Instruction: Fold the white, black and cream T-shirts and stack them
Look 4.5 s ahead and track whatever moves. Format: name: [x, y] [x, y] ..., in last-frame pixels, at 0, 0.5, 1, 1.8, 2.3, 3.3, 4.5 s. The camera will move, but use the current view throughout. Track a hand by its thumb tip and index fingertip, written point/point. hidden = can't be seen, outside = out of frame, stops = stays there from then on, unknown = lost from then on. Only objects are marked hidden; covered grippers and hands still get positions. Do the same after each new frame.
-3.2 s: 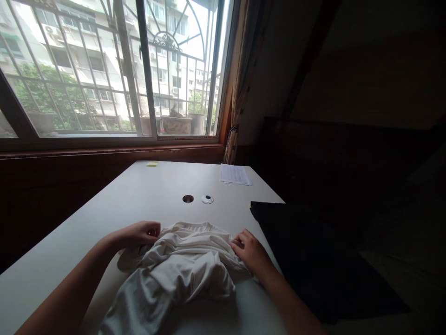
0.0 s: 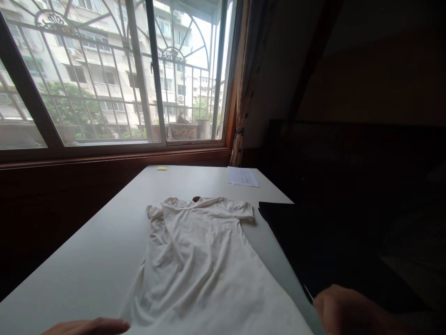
white T-shirt: hidden [198, 267] [204, 268] [194, 267] [194, 266] [199, 256] [200, 245]

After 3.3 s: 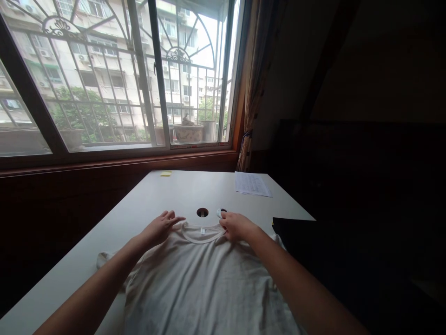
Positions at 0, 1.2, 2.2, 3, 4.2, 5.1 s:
white T-shirt: [203, 287] [205, 271] [203, 271] [204, 271] [204, 271] [203, 276]
left hand: [174, 224]/[186, 220] [184, 215]/[182, 217] [188, 216]/[189, 219] [190, 217]/[191, 217] [174, 226]/[172, 222] [126, 229]/[125, 225]
right hand: [227, 232]/[224, 231] [235, 220]/[232, 219] [226, 218]/[221, 219] [224, 222]/[219, 219] [224, 219]/[226, 218] [206, 220]/[205, 218]

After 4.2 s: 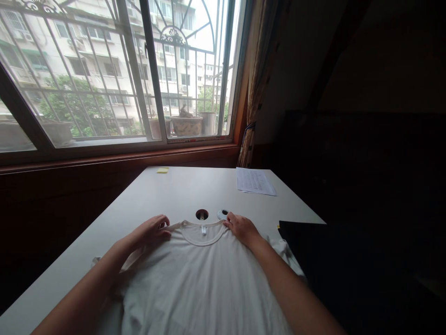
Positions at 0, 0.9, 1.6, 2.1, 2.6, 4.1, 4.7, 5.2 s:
left hand: [170, 233]/[168, 228] [114, 239]/[115, 233] [115, 256]/[119, 253] [134, 258]/[132, 261] [120, 264]/[119, 266] [135, 256]/[136, 257] [126, 264]/[133, 250] [129, 242]/[125, 228]
right hand: [225, 223]/[228, 222] [205, 226]/[204, 224] [154, 253]/[152, 240] [159, 249]/[156, 237] stops

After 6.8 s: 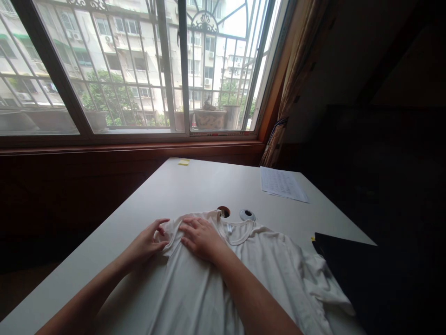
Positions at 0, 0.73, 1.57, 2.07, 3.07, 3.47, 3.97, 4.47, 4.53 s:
white T-shirt: [232, 284] [231, 285] [225, 288] [203, 285] [203, 279] [204, 275] [208, 274] [205, 276] [205, 276]
left hand: [168, 240]/[169, 222] [154, 223]/[152, 219] [146, 227]/[140, 208] [124, 225]/[122, 207] [185, 214]/[187, 205] [187, 208]/[185, 209] [191, 205]/[190, 207] stops
right hand: [181, 241]/[179, 228] [182, 241]/[179, 229] [166, 243]/[164, 228] [161, 238]/[159, 224] [251, 226]/[246, 221] [231, 217]/[234, 217] [241, 214]/[245, 215] [273, 238]/[275, 234] [275, 235]/[277, 233]

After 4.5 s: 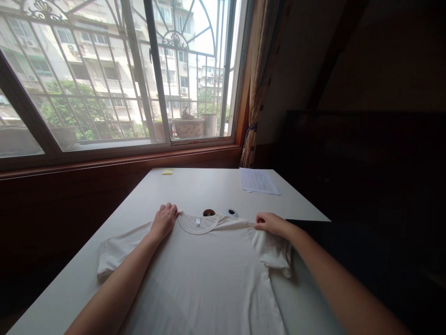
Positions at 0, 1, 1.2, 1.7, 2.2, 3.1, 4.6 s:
white T-shirt: [198, 279] [201, 284] [201, 285] [201, 287] stops
left hand: [179, 212]/[177, 214] [238, 240]/[240, 225] stops
right hand: [256, 228]/[257, 226] [282, 274]/[279, 262] [282, 264]/[281, 263] [292, 258]/[294, 258] [284, 266]/[285, 253] unknown

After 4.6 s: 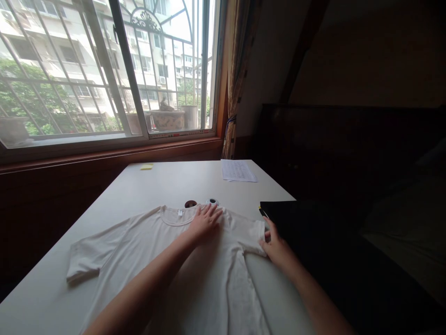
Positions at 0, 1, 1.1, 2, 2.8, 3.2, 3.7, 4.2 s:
white T-shirt: [181, 275] [183, 268] [183, 268] [182, 268] [184, 272] [182, 272] [185, 267] [184, 267]
left hand: [219, 226]/[224, 213] [244, 224]/[246, 212] [241, 220]/[244, 210] [211, 202]/[211, 204] [157, 223]/[163, 217] [160, 223]/[162, 210] [163, 217]/[164, 204] [162, 217]/[163, 205]
right hand: [261, 240]/[264, 219] [249, 247]/[246, 247] [247, 250]/[245, 251] [258, 243]/[261, 249] [217, 226]/[212, 216] [202, 217]/[206, 205] [204, 208]/[208, 197] [210, 207]/[207, 201]

